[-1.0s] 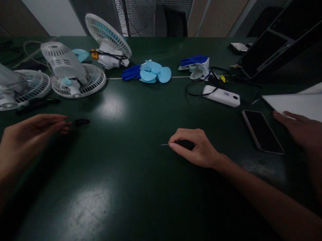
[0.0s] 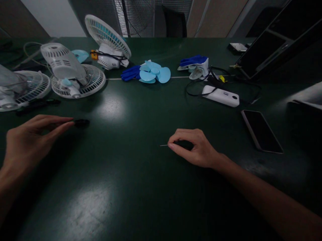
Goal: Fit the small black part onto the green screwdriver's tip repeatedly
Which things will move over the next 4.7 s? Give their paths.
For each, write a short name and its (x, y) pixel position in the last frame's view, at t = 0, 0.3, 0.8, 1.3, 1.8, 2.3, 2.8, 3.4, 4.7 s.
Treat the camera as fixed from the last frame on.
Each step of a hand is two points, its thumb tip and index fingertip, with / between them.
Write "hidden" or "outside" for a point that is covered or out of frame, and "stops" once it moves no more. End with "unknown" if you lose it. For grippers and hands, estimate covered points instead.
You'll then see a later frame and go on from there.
small black plastic part: (81, 123) (85, 122) (85, 121) (85, 120) (86, 121) (86, 122) (83, 126) (84, 121) (150, 145)
tiny green circuit board: hidden hidden hidden hidden hidden hidden (79, 126) hidden (152, 146)
left hand: (71, 126)/(70, 119) (83, 127)/(80, 120) (81, 125)/(79, 119) (84, 124)/(81, 118) (85, 123)/(81, 119) (84, 126)/(85, 118) (84, 131)/(82, 124) (81, 127)/(83, 118) (153, 150)/(156, 145)

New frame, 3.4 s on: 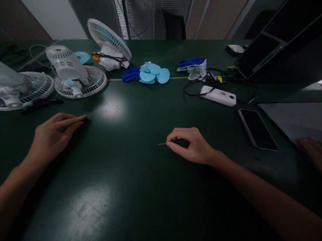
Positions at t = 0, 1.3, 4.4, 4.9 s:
small black plastic part: (87, 119) (150, 141) (80, 122) (81, 122)
tiny green circuit board: hidden (151, 143) hidden (78, 122)
left hand: (83, 125)/(86, 117) (152, 147)/(155, 142) unknown

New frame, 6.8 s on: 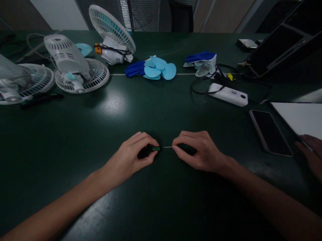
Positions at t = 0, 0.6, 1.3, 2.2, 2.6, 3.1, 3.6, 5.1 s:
thin screwdriver: (171, 147) (169, 147) (169, 143) (174, 134) (173, 134) stops
small black plastic part: (157, 149) (156, 150) (157, 146) (142, 138) (76, 118) stops
left hand: (156, 154)/(159, 148) (156, 155)/(160, 150) (156, 153)/(161, 145) (133, 144)/(141, 135) (67, 124)/(73, 114) (65, 121)/(68, 115) unknown
right hand: (176, 149)/(174, 148) (174, 145)/(170, 145) (175, 142)/(171, 140) (179, 132)/(176, 131) (179, 132)/(175, 131) (178, 132)/(175, 131) stops

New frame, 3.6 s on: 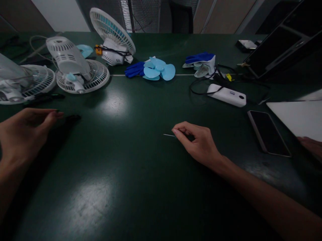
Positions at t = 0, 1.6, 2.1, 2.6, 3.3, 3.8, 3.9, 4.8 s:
thin screwdriver: (171, 135) (169, 136) (169, 136) (169, 136) (169, 139) (165, 151) (165, 151) (167, 143)
small black plastic part: (73, 118) (76, 117) (75, 118) (75, 118) (156, 152) (155, 152) (155, 152) (124, 133)
right hand: (176, 133)/(173, 132) (174, 134)/(172, 133) (174, 133)/(171, 133) (174, 133)/(172, 132) (174, 144)/(171, 141) (173, 153)/(170, 152) (173, 152)/(169, 151) (172, 146)/(169, 145)

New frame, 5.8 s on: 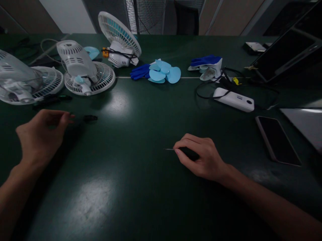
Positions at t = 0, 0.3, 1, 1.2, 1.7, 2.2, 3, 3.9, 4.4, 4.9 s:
thin screwdriver: (172, 149) (172, 149) (172, 149) (172, 149) (172, 149) (172, 150) (172, 149) (172, 153) (169, 157) (168, 156)
small black plastic part: (91, 118) (91, 118) (94, 119) (93, 119) (93, 119) (91, 119) (92, 119) (158, 159) (157, 159) (151, 155)
tiny green circuit board: hidden hidden hidden hidden hidden (87, 118) hidden (156, 158) (156, 158) hidden
left hand: (71, 119)/(67, 114) (81, 118)/(75, 113) (94, 121)/(95, 115) (91, 120)/(91, 113) (90, 121)/(89, 114) (88, 121)/(87, 114) (91, 125)/(93, 116) (155, 165)/(162, 155) (158, 163)/(160, 158) (145, 160)/(152, 153)
right hand: (179, 152)/(175, 151) (178, 152)/(174, 150) (178, 152)/(174, 151) (178, 152)/(174, 151) (178, 152)/(174, 151) (178, 153)/(174, 151) (178, 152)/(174, 151) (178, 156)/(175, 155) (175, 160)/(171, 160) (175, 158)/(170, 157)

